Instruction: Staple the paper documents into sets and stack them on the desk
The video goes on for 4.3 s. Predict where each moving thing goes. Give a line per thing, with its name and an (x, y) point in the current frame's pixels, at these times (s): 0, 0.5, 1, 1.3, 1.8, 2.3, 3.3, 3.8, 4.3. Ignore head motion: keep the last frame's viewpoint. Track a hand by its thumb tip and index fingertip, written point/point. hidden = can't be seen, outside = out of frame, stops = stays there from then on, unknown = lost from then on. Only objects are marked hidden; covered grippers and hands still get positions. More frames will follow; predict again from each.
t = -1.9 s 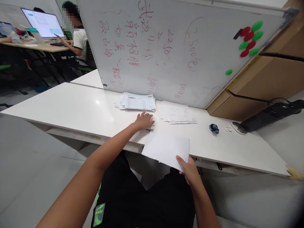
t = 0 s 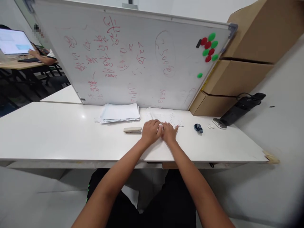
handwritten paper set: (165, 118) (163, 120) (163, 121) (164, 121) (163, 121) (160, 119) (144, 162) (141, 146) (149, 164)
left hand: (160, 126)/(160, 123) (151, 121)/(147, 119) (152, 123)/(148, 119) (153, 123)/(150, 119) (157, 127)/(152, 120) (160, 132)/(162, 125) (123, 171)/(128, 166) (127, 152)/(129, 148) (125, 153)/(126, 151)
right hand: (160, 127)/(161, 124) (158, 129)/(155, 128) (156, 130)/(155, 126) (156, 129)/(155, 126) (158, 127)/(156, 125) (162, 122)/(161, 121) (156, 179)/(160, 167) (157, 150)/(154, 147) (157, 188)/(157, 201)

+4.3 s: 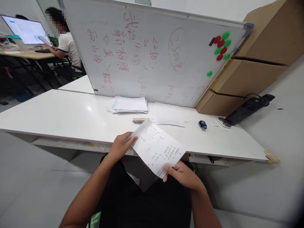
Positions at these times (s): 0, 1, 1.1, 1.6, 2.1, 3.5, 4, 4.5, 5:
beige stapler: (139, 120) (139, 120) (139, 120) (139, 120) (139, 120) (139, 120) (145, 121) (141, 131) (142, 132)
handwritten paper set: (157, 148) (161, 148) (160, 147) (158, 151) (160, 151) (155, 143) (164, 154) (161, 151) (160, 152)
left hand: (137, 137)/(136, 136) (145, 144)/(147, 144) (143, 142)/(143, 144) (156, 159)/(160, 150) (149, 149)/(146, 134) (143, 144)/(145, 141) (146, 119)/(145, 119) (142, 129)/(141, 131) (142, 130)/(144, 129)
right hand: (164, 166)/(163, 176) (165, 161)/(162, 168) (165, 161)/(163, 170) (164, 162)/(165, 172) (175, 167)/(166, 168) (165, 150)/(163, 145) (177, 159)/(175, 155) (173, 157)/(172, 153) (172, 157)/(171, 153)

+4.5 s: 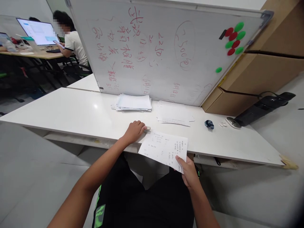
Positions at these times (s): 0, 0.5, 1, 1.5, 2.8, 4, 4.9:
handwritten paper set: (164, 149) (163, 151) (165, 150) (164, 150) (164, 150) (140, 95) (136, 102)
left hand: (145, 127)/(144, 129) (145, 127)/(147, 127) (146, 128)/(148, 127) (147, 128)/(148, 127) (149, 129)/(146, 124) (145, 129)/(146, 126) (144, 117)/(144, 111)
right hand: (176, 155)/(175, 151) (176, 156)/(174, 151) (177, 156)/(176, 152) (176, 156)/(175, 152) (177, 157)/(175, 152) (151, 100)/(153, 98) (163, 120)/(168, 114)

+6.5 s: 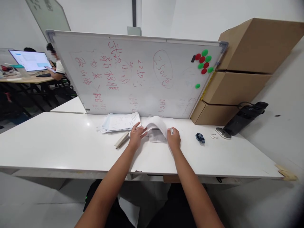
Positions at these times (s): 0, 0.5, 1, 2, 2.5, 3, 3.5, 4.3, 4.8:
faintly printed paper set: (157, 125) (157, 128) (158, 128) (157, 132) (142, 147) (145, 148) (157, 172) (157, 168) (158, 166)
left hand: (143, 127)/(140, 123) (145, 128)/(144, 130) (148, 132)/(138, 129) (149, 139)/(150, 135) (129, 152)/(130, 148) (126, 154)/(128, 155) (143, 169)/(137, 151) (157, 181)/(157, 169) (151, 167)/(153, 171)
right hand: (170, 129)/(172, 127) (165, 131)/(167, 128) (170, 127)/(169, 127) (165, 126)/(162, 122) (151, 150)/(151, 146) (155, 160)/(155, 165) (166, 181)/(164, 177) (163, 189)/(159, 190) (164, 189)/(161, 193)

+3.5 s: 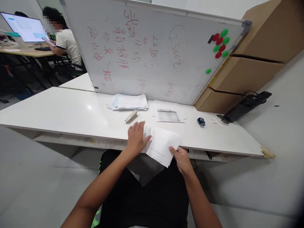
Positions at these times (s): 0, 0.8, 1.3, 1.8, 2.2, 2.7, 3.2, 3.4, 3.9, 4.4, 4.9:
beige stapler: (132, 117) (132, 117) (132, 117) (132, 117) (132, 117) (132, 117) (134, 117) (134, 118) (135, 121) stops
faintly printed paper set: (161, 144) (163, 141) (164, 138) (164, 141) (160, 135) (161, 140) (158, 140) (163, 135) (157, 138) stops
left hand: (151, 138)/(146, 123) (164, 146)/(163, 139) (160, 135)/(159, 140) (161, 146)/(162, 141) (150, 128)/(148, 130) (152, 135)/(153, 129) (133, 120)/(134, 114) (134, 120)/(134, 115) (133, 117)/(131, 124) stops
right hand: (170, 147)/(168, 145) (168, 152)/(164, 154) (168, 152)/(165, 156) (167, 152)/(168, 159) (168, 155)/(168, 162) (176, 144)/(168, 148) (172, 148)/(170, 147) (177, 143)/(175, 141) (173, 143)/(172, 142) (172, 143)/(171, 142) (171, 142)/(169, 141)

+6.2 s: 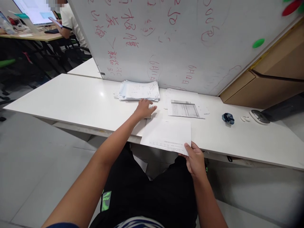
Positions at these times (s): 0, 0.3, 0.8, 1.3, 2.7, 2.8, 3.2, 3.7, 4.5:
beige stapler: (147, 116) (146, 116) (144, 115) (144, 115) (144, 115) (144, 115) (139, 115) (140, 114) (128, 108)
faintly printed paper set: (167, 135) (167, 135) (167, 135) (166, 136) (168, 138) (169, 138) (165, 101) (137, 92) (142, 90)
left hand: (155, 107)/(153, 105) (154, 106)/(153, 107) (151, 101)/(151, 103) (150, 99)/(150, 102) (144, 96)/(147, 98) (137, 93)/(141, 94) (145, 118)/(144, 115) (143, 116)/(141, 114) (175, 109)/(169, 104)
right hand: (185, 142)/(184, 138) (185, 142)/(184, 138) (185, 143)/(184, 138) (184, 143)/(183, 138) (186, 146)/(185, 140) (188, 147)/(187, 143) (187, 110)/(187, 110) (158, 93)/(162, 90) (176, 112)/(179, 106)

